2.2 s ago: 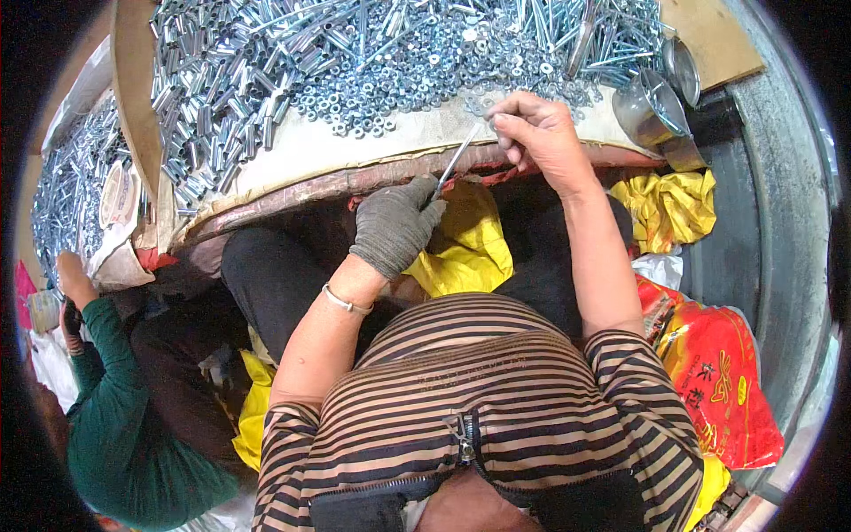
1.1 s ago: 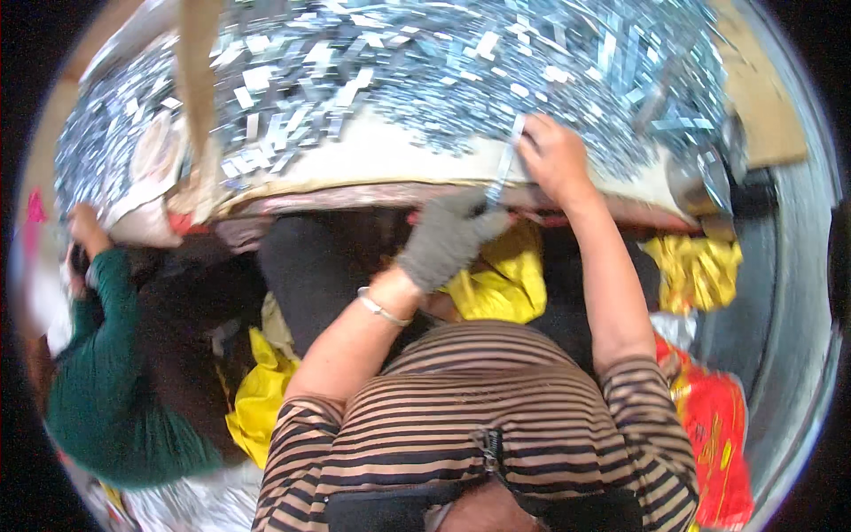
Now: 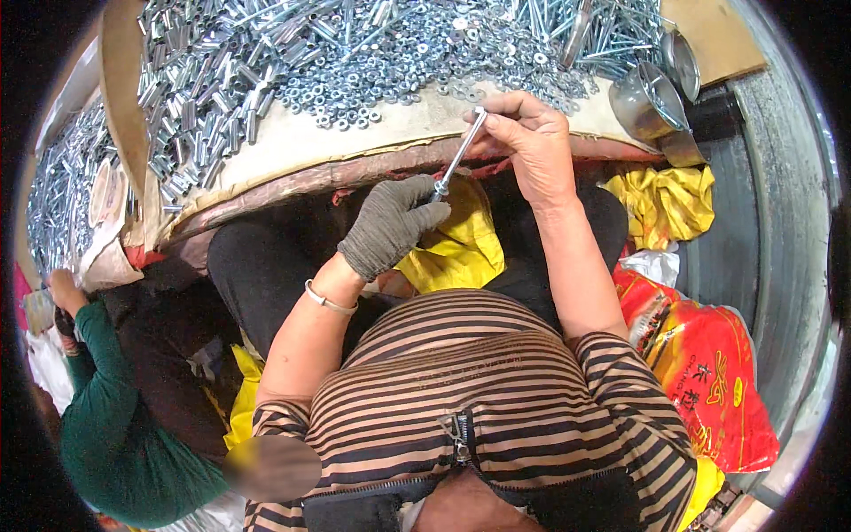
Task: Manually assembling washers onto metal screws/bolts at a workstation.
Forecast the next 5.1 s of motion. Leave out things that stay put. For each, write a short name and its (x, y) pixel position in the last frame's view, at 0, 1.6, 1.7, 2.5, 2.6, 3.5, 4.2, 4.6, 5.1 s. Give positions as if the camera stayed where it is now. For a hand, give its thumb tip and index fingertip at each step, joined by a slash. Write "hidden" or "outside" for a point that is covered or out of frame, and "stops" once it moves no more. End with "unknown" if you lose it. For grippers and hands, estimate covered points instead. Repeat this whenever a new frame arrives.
long silver bolt: (460, 153) (439, 129) (446, 135) (496, 151) (493, 147) hidden hidden hidden hidden
open yellow woven sack: (455, 243) (455, 243) (455, 243) (455, 243) (455, 243) (449, 245) (454, 232) (443, 233) (434, 227)
small metal washer: (440, 189) (412, 173) (418, 173) hidden hidden hidden hidden hidden hidden
left hand: (444, 211)/(438, 210) (419, 190)/(412, 181) (423, 192)/(416, 181) (456, 198)/(448, 195) (456, 200)/(445, 194) (425, 255)/(427, 244) (410, 276)/(410, 269) (403, 278)/(402, 271) (304, 166)/(318, 158)
right hand: (488, 117)/(482, 108) (467, 131)/(446, 146) (463, 131)/(441, 147) (475, 135)/(477, 150) (472, 137)/(486, 156) (430, 222)/(438, 215) (448, 187)/(455, 167) (436, 218)/(438, 202) (433, 237)/(432, 222)

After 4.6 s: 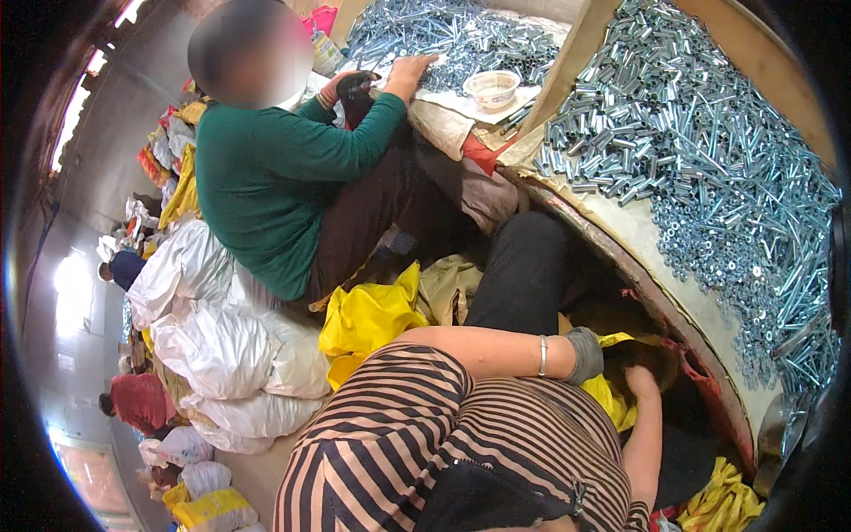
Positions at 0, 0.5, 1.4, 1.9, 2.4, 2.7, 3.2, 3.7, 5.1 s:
handful of metal sleeves: hidden (616, 273) (559, 201) (523, 165) (525, 166) (494, 154) (507, 153) (518, 152) (624, 188)
left hand: (575, 373)/(577, 369) (635, 255)/(644, 261) (623, 195)/(607, 185) (536, 140)/(538, 137) (521, 167)/(517, 158) (494, 141)/(501, 144) (544, 150)/(522, 142) (534, 141)/(533, 140) (619, 172)/(627, 164)
right hand: (621, 367)/(631, 360) (610, 374)/(619, 366) (716, 325)/(719, 327) stops

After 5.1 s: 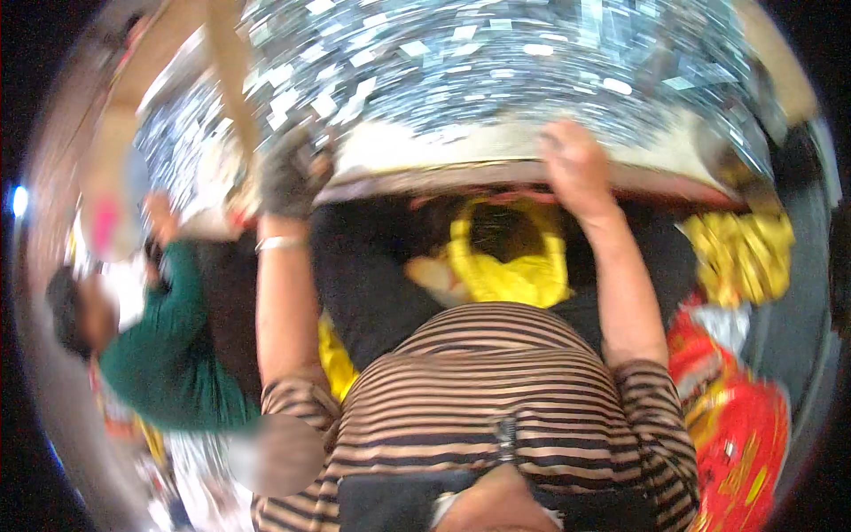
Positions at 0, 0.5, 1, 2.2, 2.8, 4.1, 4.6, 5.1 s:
long silver bolt: hidden hidden hidden hidden (525, 131) (460, 189) (432, 144) (446, 139)
handful of metal sleeves: (319, 144) (602, 57) (600, 141) (429, 179) (438, 171) (406, 183) (463, 205) (468, 214)
left hand: (299, 142)/(303, 125) (623, 29)/(621, 32) (619, 121)/(623, 120) (415, 153)/(436, 153) (420, 159)/(445, 146) (392, 158)/(411, 151) (464, 177)/(471, 185) (477, 182)/(482, 186)
right hand: (538, 140)/(539, 132) (566, 149)/(574, 148) (561, 154)/(565, 147) (442, 83)/(434, 81) (587, 111)/(580, 101) (498, 217)/(502, 228) (546, 122)/(548, 118) (573, 106)/(567, 99)

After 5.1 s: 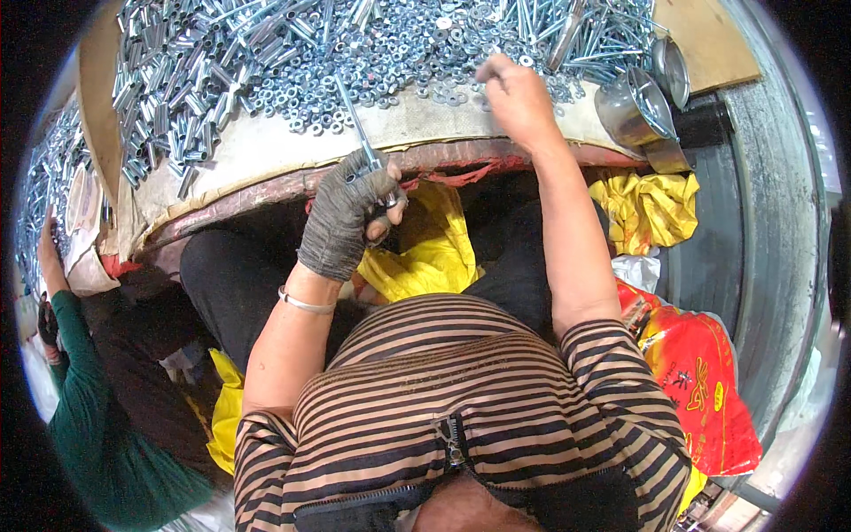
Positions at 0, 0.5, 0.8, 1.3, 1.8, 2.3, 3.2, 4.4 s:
long silver bolt: (355, 121) (355, 122) (361, 124) (362, 126) (383, 127) (458, 176) (458, 132) (471, 135)
left hand: (395, 169)/(396, 172) (385, 163)/(390, 175) (390, 165)/(394, 177) (391, 161)/(395, 174) (404, 176)/(404, 193) (420, 218)/(415, 203) (433, 195)/(436, 179) (442, 191)/(439, 175)
right hand: (487, 83)/(480, 76) (487, 80)/(483, 74) (460, 82)/(465, 79) (486, 94)/(488, 89) (462, 98)/(475, 92) (503, 149)/(493, 148) (502, 90)/(502, 87) (501, 122)/(494, 99)

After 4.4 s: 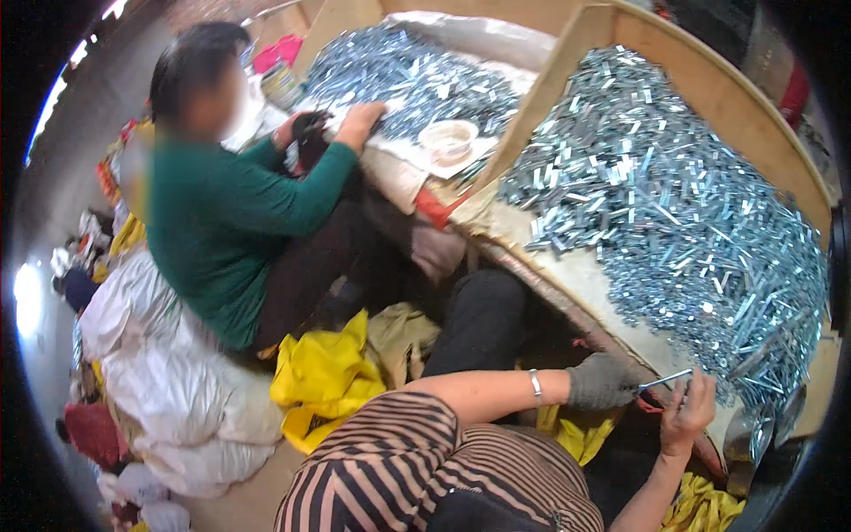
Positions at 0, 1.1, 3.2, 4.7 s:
long silver bolt: (665, 379) (637, 293) hidden hidden
left hand: (626, 397)/(630, 388) (620, 339)/(616, 333) (622, 338)/(625, 350) (621, 346)/(617, 359)
right hand: (685, 383)/(693, 368) (672, 382)/(646, 359) (711, 257)/(717, 265) (609, 391)/(602, 404)

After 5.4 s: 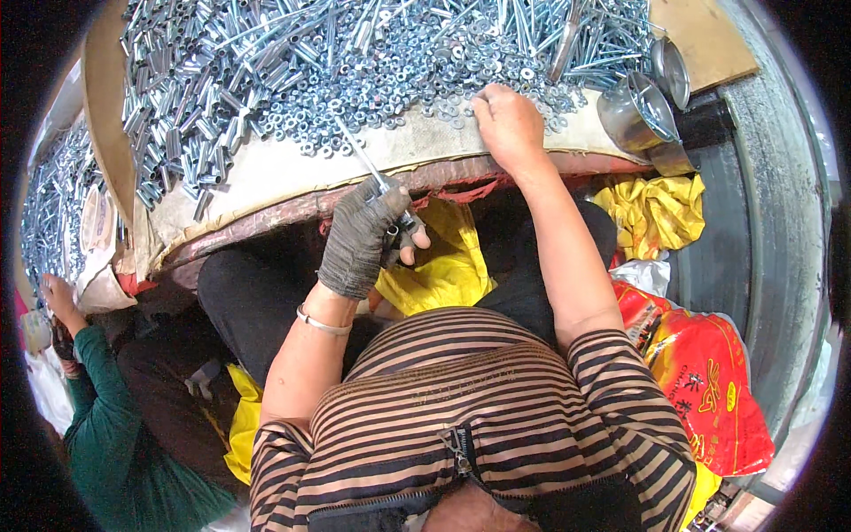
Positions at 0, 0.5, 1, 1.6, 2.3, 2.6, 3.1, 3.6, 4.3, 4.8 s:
long silver bolt: (362, 156) (360, 151) (389, 160) (444, 190) (416, 156) (447, 174) (457, 184) (337, 124) (466, 184) (476, 224)
handful of metal sleeves: (402, 230) (399, 229) (400, 242) (400, 227) (400, 210) (416, 228) (414, 231) (337, 190) (420, 229) (435, 256)
small metal washer: hidden hidden hidden (476, 169) (411, 189) (435, 211) (433, 214) (346, 168) (432, 210) hidden
left hand: (405, 190)/(407, 205) (404, 189)/(404, 204) (417, 204)/(409, 215) (418, 230)/(407, 219) (420, 211)/(411, 210) (442, 239)/(434, 235) (437, 235)/(428, 219) (369, 181)/(362, 187) (437, 222)/(421, 222) (462, 278)/(454, 257)
right hand: (477, 103)/(480, 97) (464, 116)/(472, 110) (443, 134)/(459, 125) (478, 158)/(467, 164) (437, 99)/(435, 104) (463, 131)/(451, 128) (456, 213)/(440, 196) (469, 185)/(417, 172) (449, 171)/(453, 193) (458, 240)/(485, 242)

